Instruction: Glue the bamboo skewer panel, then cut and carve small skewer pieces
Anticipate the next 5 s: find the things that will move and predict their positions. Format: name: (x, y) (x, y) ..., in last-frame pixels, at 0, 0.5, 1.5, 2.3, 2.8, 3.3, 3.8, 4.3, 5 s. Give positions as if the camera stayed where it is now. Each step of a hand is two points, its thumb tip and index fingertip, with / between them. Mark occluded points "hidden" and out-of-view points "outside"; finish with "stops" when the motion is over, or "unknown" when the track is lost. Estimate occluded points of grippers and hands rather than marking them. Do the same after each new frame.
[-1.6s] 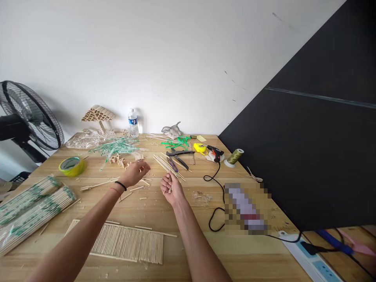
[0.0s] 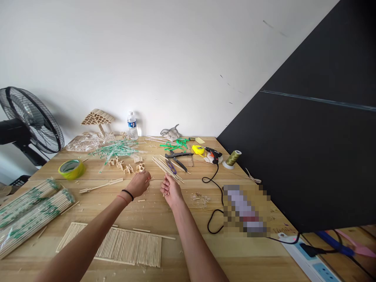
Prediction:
bunch of short skewer pieces: (167, 187) (163, 186) (173, 181) (153, 184) (168, 174) (162, 181) (154, 190) (145, 201) (140, 222)
short bamboo skewer piece: (133, 192) (133, 192) (138, 190) (143, 185) hidden hidden hidden hidden hidden
short bamboo skewer piece: (115, 226) (115, 226) (115, 226) (115, 226) (107, 225) (98, 233) (93, 240) stops
left hand: (146, 180)/(150, 181) (160, 182)/(160, 179) (136, 192)/(138, 192) (141, 188)/(140, 187) (110, 221)/(108, 227) (104, 230)/(108, 232) (101, 235)/(109, 236) (102, 231)/(106, 236) (99, 230)/(106, 235)
right hand: (164, 170)/(167, 178) (160, 171)/(160, 177) (173, 165)/(173, 180) (146, 180)/(151, 185) (159, 172)/(163, 176) (161, 170)/(162, 167) (155, 174)/(155, 175) (137, 189)/(140, 199) (142, 228)/(141, 226)

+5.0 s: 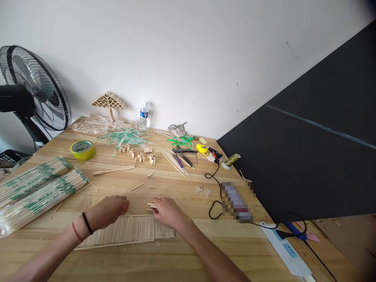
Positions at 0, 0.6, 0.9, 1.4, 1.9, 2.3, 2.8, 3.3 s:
bunch of short skewer pieces: (152, 205) (158, 201) (162, 200) (158, 216) (159, 228) (154, 233) (142, 223) (130, 238)
short bamboo skewer piece: (127, 214) hidden hidden hidden (133, 247) (144, 235) hidden hidden
left hand: (116, 209)/(122, 214) (120, 209)/(122, 214) (121, 210)/(122, 214) (121, 212)/(123, 213) (132, 244)/(130, 244) (141, 237)/(140, 236) (127, 222)/(145, 233) (120, 221)/(128, 236)
right hand: (155, 210)/(153, 209) (152, 196)/(156, 201) (155, 194)/(159, 202) (154, 206)/(150, 215) (152, 227)/(157, 243) (142, 235)/(143, 242) (135, 222)/(139, 238) (120, 239)/(122, 247)

